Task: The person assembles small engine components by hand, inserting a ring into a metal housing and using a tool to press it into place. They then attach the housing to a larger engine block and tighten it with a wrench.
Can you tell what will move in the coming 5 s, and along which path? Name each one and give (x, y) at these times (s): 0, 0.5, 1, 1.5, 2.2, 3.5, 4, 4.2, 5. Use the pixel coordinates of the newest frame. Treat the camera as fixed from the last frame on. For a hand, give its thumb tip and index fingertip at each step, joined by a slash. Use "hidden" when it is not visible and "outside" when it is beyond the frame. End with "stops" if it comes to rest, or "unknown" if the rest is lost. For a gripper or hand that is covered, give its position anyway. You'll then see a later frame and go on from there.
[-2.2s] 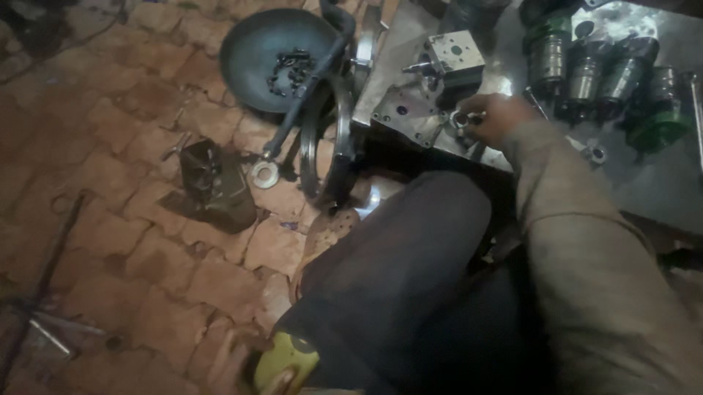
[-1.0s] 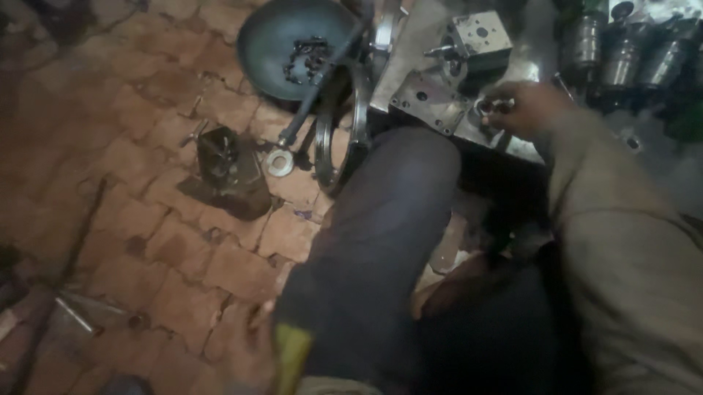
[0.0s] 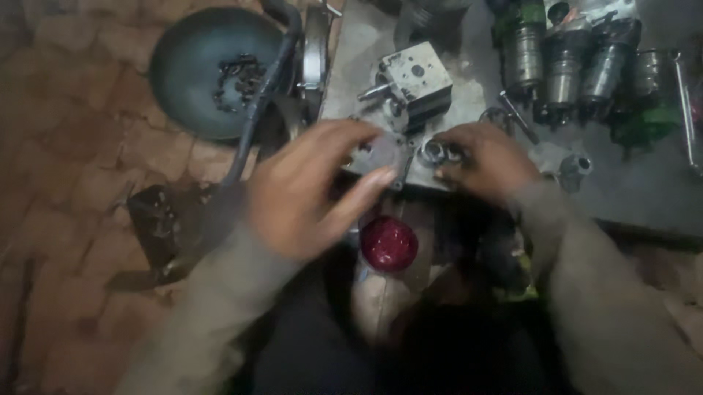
small silver bushing housing: (434, 151) (430, 156) (424, 154) (421, 161) (426, 162) (428, 166) stops
small silver bushing housing: (453, 155) (451, 153) (444, 148) (439, 158) (447, 161) (450, 168) (451, 168) (449, 170) (449, 175)
left hand: (383, 179)/(369, 136) (415, 156)/(415, 137) (419, 182)/(418, 148) (415, 182)/(414, 159) (421, 181)/(422, 152) (427, 181)/(421, 158) (424, 179)/(422, 161) stops
right hand: (439, 175)/(438, 140) (440, 177)/(439, 147) (446, 189)/(432, 154) (436, 182)/(428, 148) (437, 183)/(430, 154) (436, 174)/(435, 169) (436, 177)/(437, 167) (435, 180)/(438, 169) (428, 169)/(434, 174)

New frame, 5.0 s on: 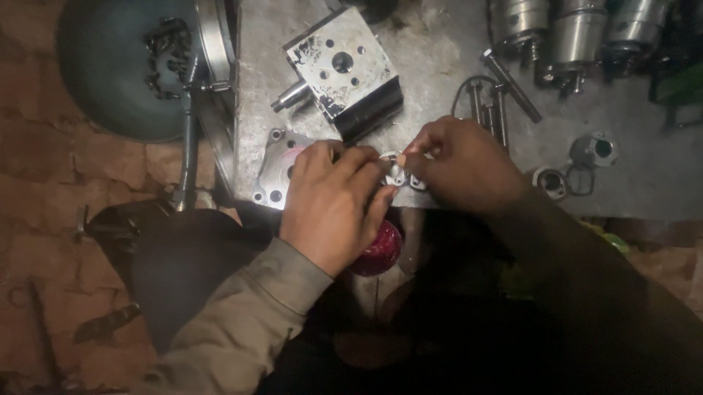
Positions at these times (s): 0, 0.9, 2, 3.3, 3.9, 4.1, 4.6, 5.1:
black rubber seal ring: (391, 165) (393, 167) (392, 170) (444, 163) (410, 160) (404, 159) (392, 159) (375, 152)
thin brown ring: hidden hidden hidden hidden hidden hidden (453, 157) (426, 169)
left hand: (389, 191)/(386, 167) (391, 198)/(382, 156) (384, 193)/(374, 162) (436, 180)/(428, 181) (404, 177)/(398, 180) (399, 173)/(389, 175) (394, 167)/(372, 175) (382, 176)/(378, 170)
right hand: (399, 162)/(411, 162) (403, 159)/(410, 159) (400, 164)/(410, 160) (629, 133)/(646, 100) (492, 130)/(490, 95) (477, 119)/(476, 109) (464, 152)/(466, 146) (437, 164)/(436, 154)

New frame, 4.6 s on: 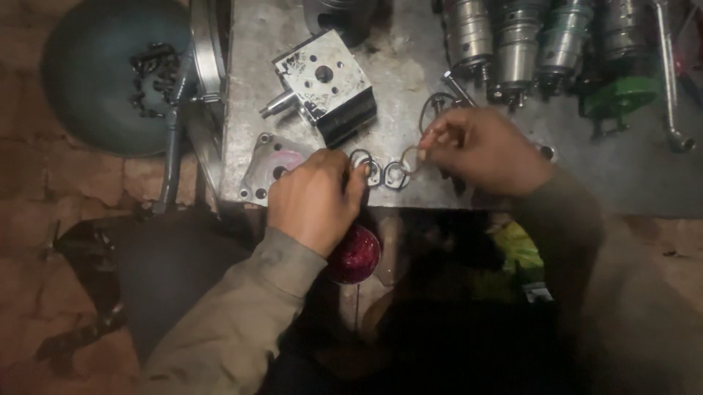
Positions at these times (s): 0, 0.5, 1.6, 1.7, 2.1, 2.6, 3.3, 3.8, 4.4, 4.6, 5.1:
black rubber seal ring: (361, 161) (346, 155) (356, 153) (364, 153) (370, 165) (367, 176) (363, 173) (362, 171) (362, 172) (363, 172) hidden
thin brown ring: (413, 159) (391, 170) (389, 172) (389, 172) (389, 172) (389, 172) (389, 172) (389, 172) (387, 171) (388, 171) (403, 156)
left hand: (363, 167)/(344, 176) (353, 175)/(350, 170) (352, 167)/(338, 165) (358, 171)/(344, 170) (376, 191)/(360, 146) (381, 205)/(373, 156) (368, 198)/(356, 159) (369, 195)/(356, 157) (380, 198)/(372, 155) (376, 192)/(362, 151) (382, 202)/(377, 158)
right hand: (423, 156)/(425, 151) (401, 167)/(400, 159) (393, 171)/(395, 150) (389, 175)/(383, 147) (389, 162)/(388, 160) (384, 174)/(387, 171) (415, 163)/(408, 150) (411, 170)/(408, 151) (410, 171)/(407, 164) (403, 171)/(405, 154) (411, 155)/(421, 157)

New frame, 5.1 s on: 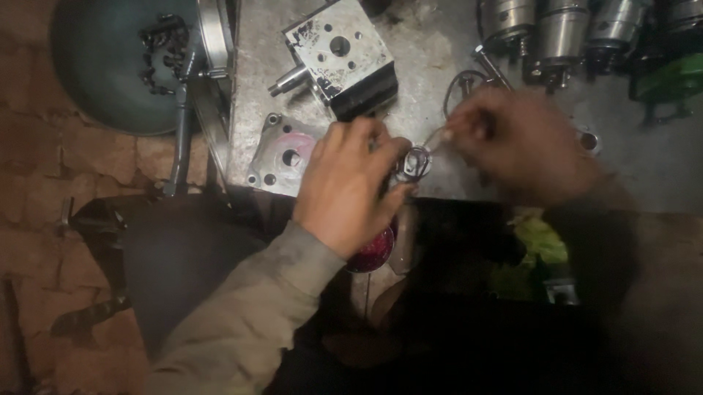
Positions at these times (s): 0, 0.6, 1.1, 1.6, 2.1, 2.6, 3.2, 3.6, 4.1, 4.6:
thin brown ring: (434, 140) (459, 135) (458, 133) (445, 137) (399, 142) (382, 154) (382, 156) stops
left hand: (407, 191)/(404, 142) (419, 192)/(417, 139) (416, 187)/(413, 145) (384, 151)/(377, 134) (382, 162)/(390, 163) (386, 180)/(382, 131) (391, 183)/(383, 143) (391, 180)/(377, 139) (391, 179)/(378, 144) (388, 180)/(385, 141)
right hand: (442, 139)/(452, 141) (476, 133)/(482, 127) (474, 132)/(482, 126) (462, 140)/(468, 138) (413, 148)/(417, 153) (395, 149)/(395, 146) (394, 151)/(399, 148) (433, 132)/(443, 128) (433, 154)/(435, 136) (419, 186)/(421, 144)

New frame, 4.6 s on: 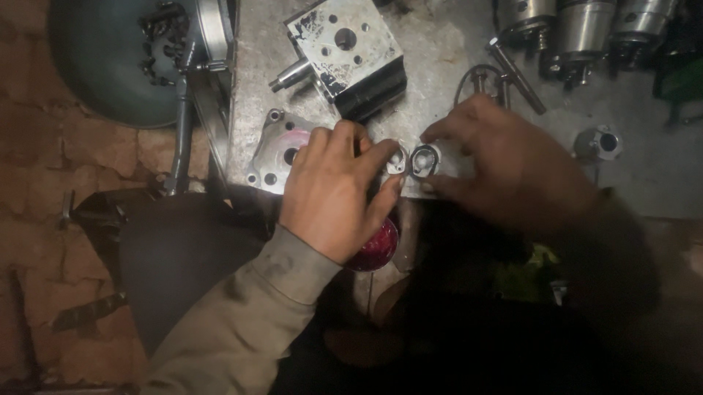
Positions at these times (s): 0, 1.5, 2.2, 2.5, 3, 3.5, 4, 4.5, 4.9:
left hand: (395, 182)/(393, 142) (391, 192)/(402, 153) (392, 189)/(405, 158) (395, 190)/(408, 158) (397, 192)/(407, 167) (409, 187)/(408, 164) (407, 187)/(404, 166) (414, 183)/(404, 168) (417, 190)/(412, 164)
right hand: (427, 189)/(430, 145) (426, 206)/(425, 154) (442, 158)/(442, 159) (436, 162)/(439, 155) (425, 157)/(437, 159) (419, 160)/(431, 159) (420, 167)/(424, 145) (420, 174)/(434, 140) (482, 114)/(502, 101)

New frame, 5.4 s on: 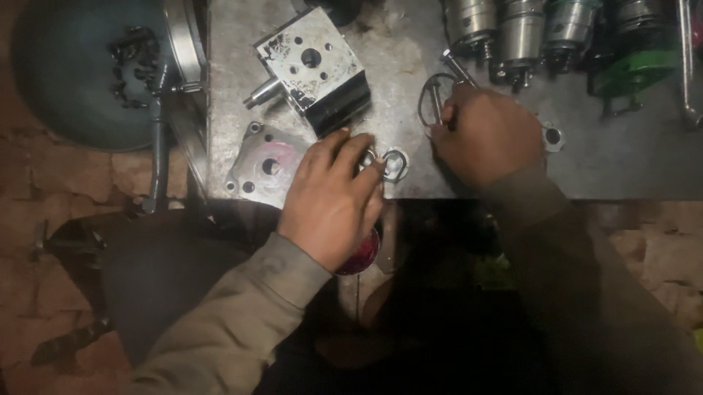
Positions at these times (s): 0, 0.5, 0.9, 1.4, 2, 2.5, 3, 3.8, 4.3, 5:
long dark steel bolt: (438, 108) (443, 115) (447, 121) (453, 130) (422, 164) (424, 163) (426, 161) (424, 165) (449, 133) (433, 156)
left hand: (378, 192)/(379, 164) (380, 186)/(374, 170) (378, 186)/(376, 168) (377, 186)/(377, 166) (381, 186)/(381, 158) (383, 183)/(380, 156) (382, 184)/(383, 157) (382, 186)/(385, 158) (386, 184)/(388, 160) (390, 182)/(385, 155)
right hand: (439, 128)/(454, 119) (442, 131)/(444, 109) (441, 135)/(438, 108) (469, 145)/(455, 143) (413, 155)/(418, 156) (413, 158)/(416, 166) (416, 156)/(419, 161) (421, 142)/(423, 150) (443, 113)/(445, 143) (401, 163)/(433, 193)

